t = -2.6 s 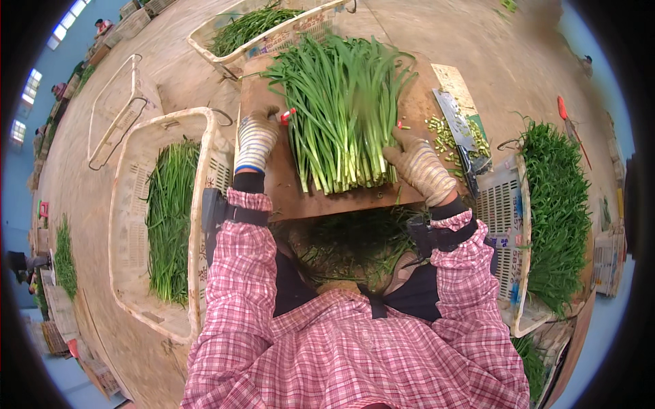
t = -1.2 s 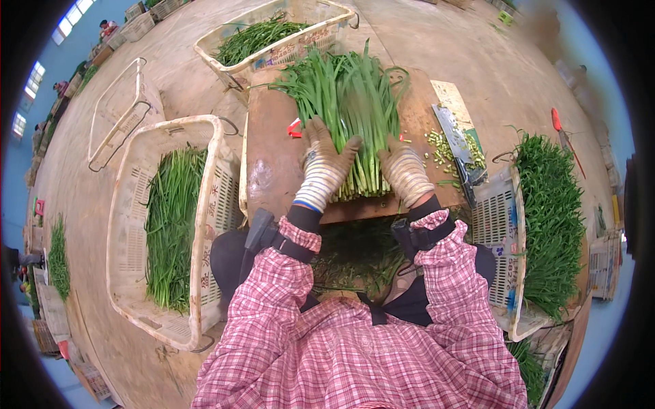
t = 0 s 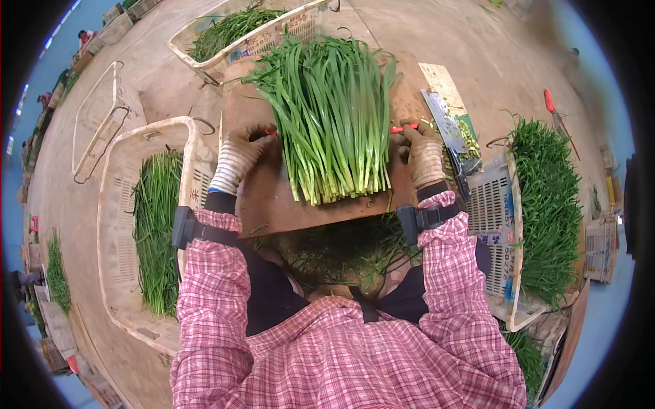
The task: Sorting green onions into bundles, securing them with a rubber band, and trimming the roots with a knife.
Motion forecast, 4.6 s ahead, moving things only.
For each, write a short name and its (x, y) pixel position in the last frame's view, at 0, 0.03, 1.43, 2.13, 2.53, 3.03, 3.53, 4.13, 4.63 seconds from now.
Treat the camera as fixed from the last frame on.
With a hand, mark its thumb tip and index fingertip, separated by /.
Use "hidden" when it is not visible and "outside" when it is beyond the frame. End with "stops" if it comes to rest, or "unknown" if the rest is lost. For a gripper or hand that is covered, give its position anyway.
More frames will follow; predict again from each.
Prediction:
red tie band: (270, 133) (271, 133) (270, 132) (299, 130) hidden hidden hidden hidden hidden
left hand: (270, 135)/(271, 131) (269, 136)/(271, 132) (267, 136)/(271, 134) (297, 137)/(302, 136) (360, 141)/(355, 136) (361, 134)/(353, 131) (371, 131)/(364, 129) (393, 147)/(385, 143) (382, 125)/(376, 128)
right hand: (403, 125)/(401, 122) (403, 125)/(401, 122) (416, 205)/(416, 201) (382, 115)/(389, 119) (365, 120)/(371, 119) (369, 135)/(377, 135) (371, 125)/(376, 125) (379, 137)/(383, 136) (387, 133)/(389, 132)

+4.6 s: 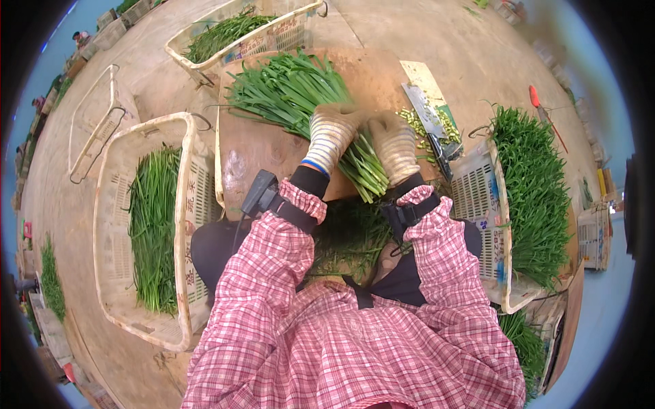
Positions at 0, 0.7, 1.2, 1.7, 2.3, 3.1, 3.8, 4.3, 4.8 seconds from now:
red tie band: hidden hidden (369, 118) (362, 121) (360, 122) (350, 114) (348, 121) hidden hidden
left hand: (365, 113)/(360, 117) (374, 126)/(363, 113) (369, 129)/(365, 123) (359, 125)/(351, 122) (358, 122)/(351, 123) (343, 117)/(341, 114) (349, 125)/(344, 122) (359, 114)/(358, 109) (363, 114)/(362, 106)
right hand: (371, 121)/(373, 121) (371, 118)/(379, 119) (378, 110)/(376, 106) (367, 116)/(372, 115) (360, 117)/(371, 114) (374, 117)/(376, 114) (356, 116)/(364, 117) (358, 112)/(365, 113) (365, 107)/(365, 111)

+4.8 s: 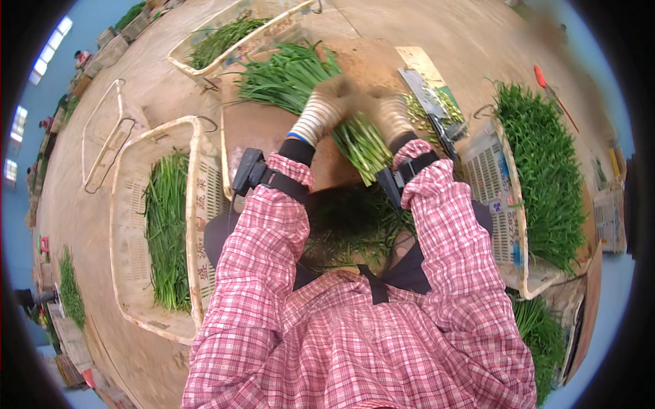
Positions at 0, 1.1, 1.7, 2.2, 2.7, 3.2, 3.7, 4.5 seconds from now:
red tie band: hidden hidden (348, 106) (345, 125) hidden hidden hidden (365, 112)
left hand: (359, 100)/(358, 92) (346, 117)/(343, 116) (347, 108)/(339, 105) (360, 114)/(363, 102) (349, 110)/(361, 77) (364, 113)/(373, 101) (352, 115)/(360, 80) (351, 120)/(356, 110)
right hand: (362, 94)/(363, 99) (358, 105)/(359, 113) (355, 124)/(355, 125) (355, 109)/(356, 112) (364, 111)/(363, 102) (369, 127)/(371, 119) (357, 111)/(365, 112) (363, 109)/(358, 102)

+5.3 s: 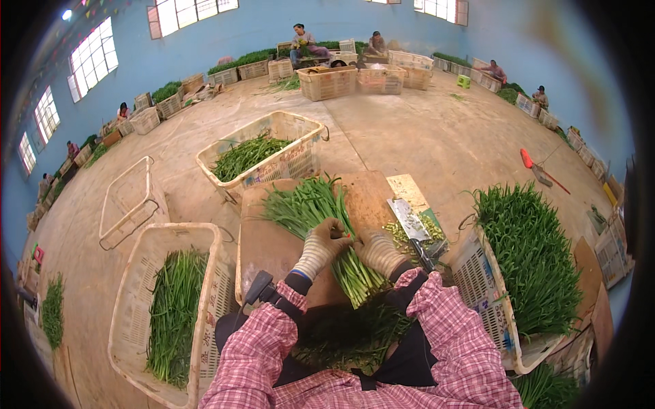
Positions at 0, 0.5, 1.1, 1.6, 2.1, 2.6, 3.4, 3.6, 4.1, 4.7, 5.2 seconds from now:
bunch of green onions: (325, 225) (325, 227) (325, 226) (328, 228) (330, 235) (328, 238) (322, 234) (319, 231) (319, 237) (333, 238) (318, 237)
red tie band: (348, 236) hidden hidden hidden (352, 248) (352, 248) (339, 249) (333, 252) (322, 256) hidden hidden
left hand: (348, 239)/(341, 229) (349, 248)/(351, 243) (346, 248)/(345, 242) (349, 247)/(352, 241) (327, 243)/(339, 226) (327, 273)/(355, 235) (329, 280)/(335, 249) (334, 293)/(339, 260) (338, 294)/(340, 262) (344, 284)/(386, 251) (355, 263)/(365, 209)
right hand: (354, 243)/(358, 239) (355, 240)/(349, 230) (345, 242)/(346, 237) (348, 248)/(357, 237) (358, 252)/(359, 240) (399, 277)/(398, 275) (350, 279)/(353, 275) (346, 229)/(352, 227) (342, 240)/(337, 236) (415, 246)/(421, 232) (412, 272)/(417, 252)

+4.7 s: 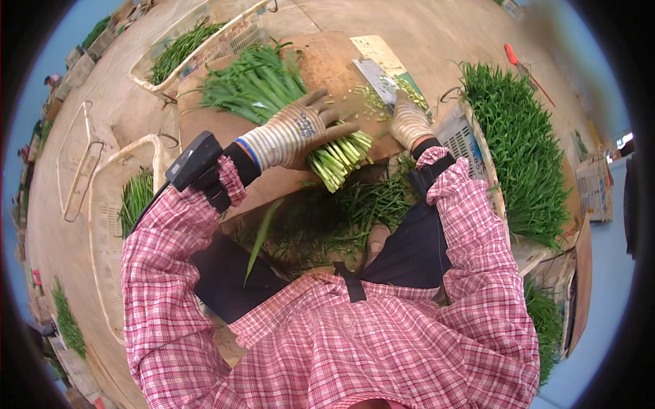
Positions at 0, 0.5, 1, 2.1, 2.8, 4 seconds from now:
bunch of green onions: (287, 110) (268, 112) (261, 118) (260, 119) (260, 106) (257, 106)
red tie band: hidden hidden (288, 103) (289, 103) (295, 122) (293, 119)
steel cleaver with black handle: (381, 87) (387, 96) (359, 115) (364, 98) (382, 106) (359, 86)
left hand: (309, 166)/(357, 120) (320, 138)/(325, 72) (329, 135)/(322, 99) (329, 136)/(325, 91) (305, 121)/(317, 76) (313, 128)/(317, 75)
right hand: (392, 116)/(398, 99) (393, 147)/(398, 121) (358, 163)/(371, 158) (363, 150)/(365, 143) (379, 141)/(382, 134) (364, 127)/(363, 122)

